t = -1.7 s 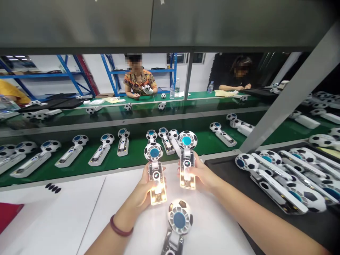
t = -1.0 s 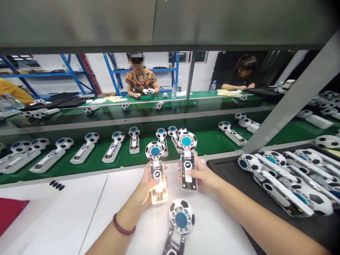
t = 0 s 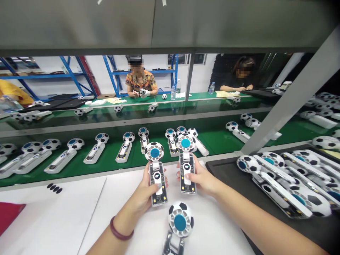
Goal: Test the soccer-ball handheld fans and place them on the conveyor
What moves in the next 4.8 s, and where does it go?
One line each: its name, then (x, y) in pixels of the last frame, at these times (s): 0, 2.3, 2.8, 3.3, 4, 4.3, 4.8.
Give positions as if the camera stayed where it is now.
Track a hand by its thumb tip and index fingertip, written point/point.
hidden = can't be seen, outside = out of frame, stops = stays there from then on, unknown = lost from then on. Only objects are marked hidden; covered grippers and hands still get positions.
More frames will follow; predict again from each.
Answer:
soccer-ball handheld fan: (186, 163) (185, 128) stops
soccer-ball handheld fan: hidden (166, 143) (149, 124) (86, 125) (110, 165) (142, 173) (144, 169)
soccer-ball handheld fan: hidden (157, 143) (157, 143) (157, 143) (164, 142) (171, 157) (175, 150)
soccer-ball handheld fan: (172, 142) hidden (199, 166) (199, 216) stops
soccer-ball handheld fan: (182, 132) hidden (216, 151) (212, 210) stops
left hand: (163, 183)/(155, 162) (178, 137)/(168, 132) (146, 133)/(151, 126) (90, 132)/(95, 129) (74, 138)/(117, 144) (139, 177)/(137, 164) (151, 176)/(146, 160)

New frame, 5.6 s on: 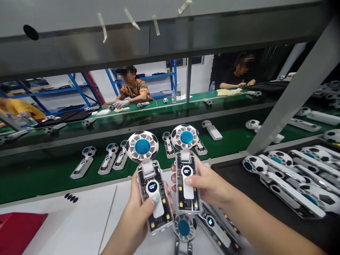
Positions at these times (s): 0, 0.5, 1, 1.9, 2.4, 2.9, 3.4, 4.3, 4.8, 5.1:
soccer-ball handheld fan: (151, 182) (149, 182) (146, 185) hidden hidden (168, 136) (179, 138) stops
soccer-ball handheld fan: (186, 169) (180, 173) (178, 177) hidden (249, 139) (231, 130) (222, 125) stops
soccer-ball handheld fan: (114, 163) (114, 163) (114, 163) (114, 163) (114, 163) (114, 163) (193, 138) (150, 182) (154, 181) (155, 182)
soccer-ball handheld fan: (168, 144) (168, 144) (168, 144) (168, 144) (168, 144) (168, 144) (214, 130) (176, 169) (182, 161) (182, 165)
right hand: (185, 182)/(179, 157) (184, 187)/(177, 150) (184, 190)/(179, 147) (276, 159)/(239, 130) unknown

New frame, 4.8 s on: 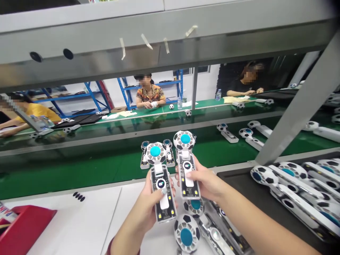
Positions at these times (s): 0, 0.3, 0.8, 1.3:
left hand: (168, 187)/(162, 170) (171, 192)/(163, 169) (168, 193)/(161, 168) (167, 195)/(161, 170)
right hand: (185, 174)/(181, 152) (186, 184)/(180, 154) stops

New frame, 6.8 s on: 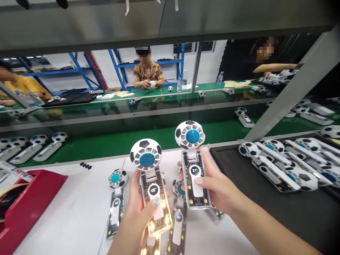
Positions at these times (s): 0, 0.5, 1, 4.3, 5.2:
soccer-ball handheld fan: hidden hidden (154, 188) (162, 125) (162, 125)
soccer-ball handheld fan: (194, 166) (188, 171) (185, 175) (137, 188) (156, 151)
soccer-ball handheld fan: (51, 147) (51, 147) (51, 147) hidden (113, 144)
right hand: (195, 177)/(191, 145) (191, 185)/(186, 150) (188, 189)/(183, 152) (138, 169)/(139, 152) (155, 164)/(152, 156)

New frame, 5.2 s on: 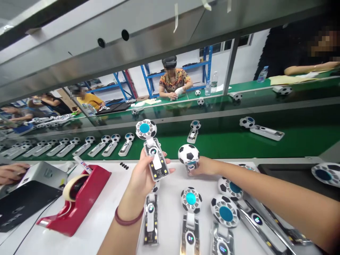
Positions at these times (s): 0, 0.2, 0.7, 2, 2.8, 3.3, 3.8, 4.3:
soccer-ball handheld fan: (190, 159) (196, 142) (235, 149) (235, 153) (234, 156) (236, 156) hidden hidden
soccer-ball handheld fan: (152, 149) (164, 151) (193, 159) (196, 160) (193, 162) (193, 163) (186, 143) (183, 133)
left hand: (156, 155)/(154, 145) (167, 158)/(161, 142) (190, 173)/(178, 149) (197, 175)/(181, 151) (198, 181)/(182, 153) (198, 181)/(183, 155) unknown
right hand: (190, 174)/(185, 164) (194, 161)/(191, 150) (232, 164)/(225, 152) (236, 171)/(225, 156) (235, 178)/(223, 157) (235, 177)/(221, 158) unknown

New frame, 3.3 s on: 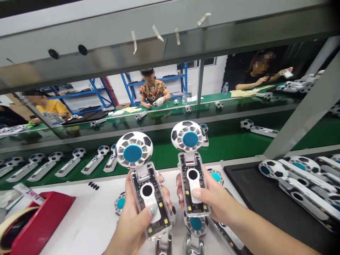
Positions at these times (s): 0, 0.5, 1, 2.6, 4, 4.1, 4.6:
soccer-ball handheld fan: (192, 169) hidden hidden (225, 131) stops
soccer-ball handheld fan: (144, 186) (148, 160) (150, 147) (216, 134) stops
soccer-ball handheld fan: hidden (108, 158) (108, 158) hidden (157, 171) stops
soccer-ball handheld fan: (96, 162) (96, 162) (96, 162) (176, 156) (187, 167) (187, 167) (186, 170)

